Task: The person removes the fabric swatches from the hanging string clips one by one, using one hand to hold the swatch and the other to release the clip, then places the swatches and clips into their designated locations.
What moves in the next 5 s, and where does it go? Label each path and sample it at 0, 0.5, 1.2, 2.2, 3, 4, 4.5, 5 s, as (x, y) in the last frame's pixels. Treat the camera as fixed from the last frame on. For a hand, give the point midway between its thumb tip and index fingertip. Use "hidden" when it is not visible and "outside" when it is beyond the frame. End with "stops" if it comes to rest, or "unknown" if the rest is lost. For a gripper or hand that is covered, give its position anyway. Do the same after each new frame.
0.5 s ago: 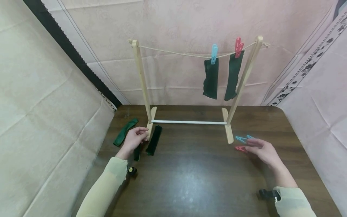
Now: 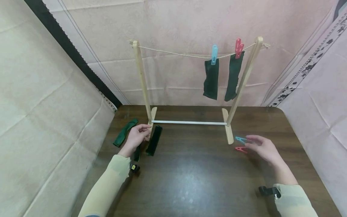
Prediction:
left hand: (149, 128) (151, 126) (159, 121) (167, 116) (176, 111) (183, 104) (189, 95) (194, 80)
right hand: (244, 140) (244, 136) (242, 129) (239, 120) (236, 113) (235, 101) (236, 87) (233, 71)

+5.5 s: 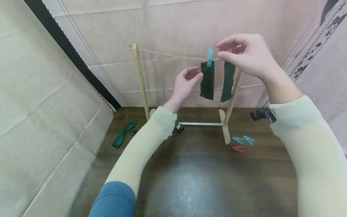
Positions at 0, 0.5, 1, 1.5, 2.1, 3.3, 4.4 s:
left hand: (200, 71) (204, 69) (204, 69) (203, 68) (203, 68) (208, 92) (205, 96)
right hand: (218, 50) (213, 41) (209, 46) (205, 52) (207, 52) (207, 51) (209, 54)

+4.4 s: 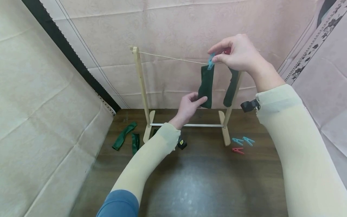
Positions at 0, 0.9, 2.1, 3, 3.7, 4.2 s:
wide dark green fabric swatch: (206, 87) (203, 94) (200, 105) (195, 106) (193, 108) (188, 112)
light blue clothespin: (211, 61) (213, 59) (216, 52) (221, 55) (221, 64) (222, 79)
left hand: (205, 97) (203, 99) (198, 103) (193, 103) (191, 106) (186, 109)
right hand: (209, 56) (212, 52) (216, 46) (224, 50) (226, 61) (227, 75)

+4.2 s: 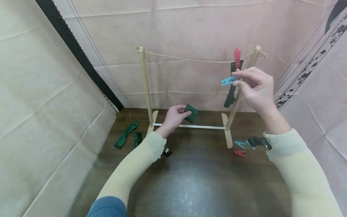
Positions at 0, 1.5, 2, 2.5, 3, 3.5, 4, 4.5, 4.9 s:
wide dark green fabric swatch: (191, 113) (181, 129) (179, 133) (173, 139) (170, 144) (168, 146) (167, 148) stops
light blue clothespin: (228, 81) (229, 126) (229, 131) (231, 136) (238, 139) (250, 147) (252, 151) stops
left hand: (189, 111) (179, 126) (177, 131) (171, 136) (168, 141) (165, 144) (164, 147) (161, 148) (160, 149)
right hand: (232, 78) (233, 124) (233, 128) (235, 134) (242, 138) (254, 144) (255, 148) (254, 149) (254, 150)

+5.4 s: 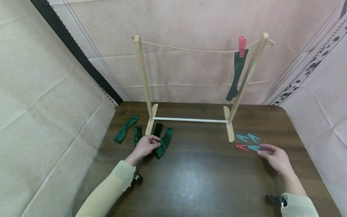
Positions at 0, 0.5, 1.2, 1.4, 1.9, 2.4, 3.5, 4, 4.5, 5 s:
left hand: (159, 143) (157, 143) (156, 141) (156, 139) (155, 134) (158, 130) (172, 124) (182, 119) (196, 111) (210, 108)
right hand: (257, 148) (257, 148) (258, 145) (257, 144) (258, 140) (255, 139) (250, 131) (249, 120) (251, 107) (246, 92)

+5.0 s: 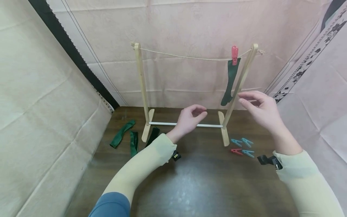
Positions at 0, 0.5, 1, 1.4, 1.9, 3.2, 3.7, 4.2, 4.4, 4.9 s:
narrow dark green fabric swatch: (231, 81) (231, 81) (231, 81) (231, 81) (231, 81) (225, 84) stops
left hand: (206, 112) (217, 99) (226, 78) (227, 74) (228, 73) (224, 73) stops
right hand: (239, 97) (242, 77) (246, 44) (238, 43) (231, 46) (230, 52) (230, 52) (231, 51) (232, 50) (235, 44)

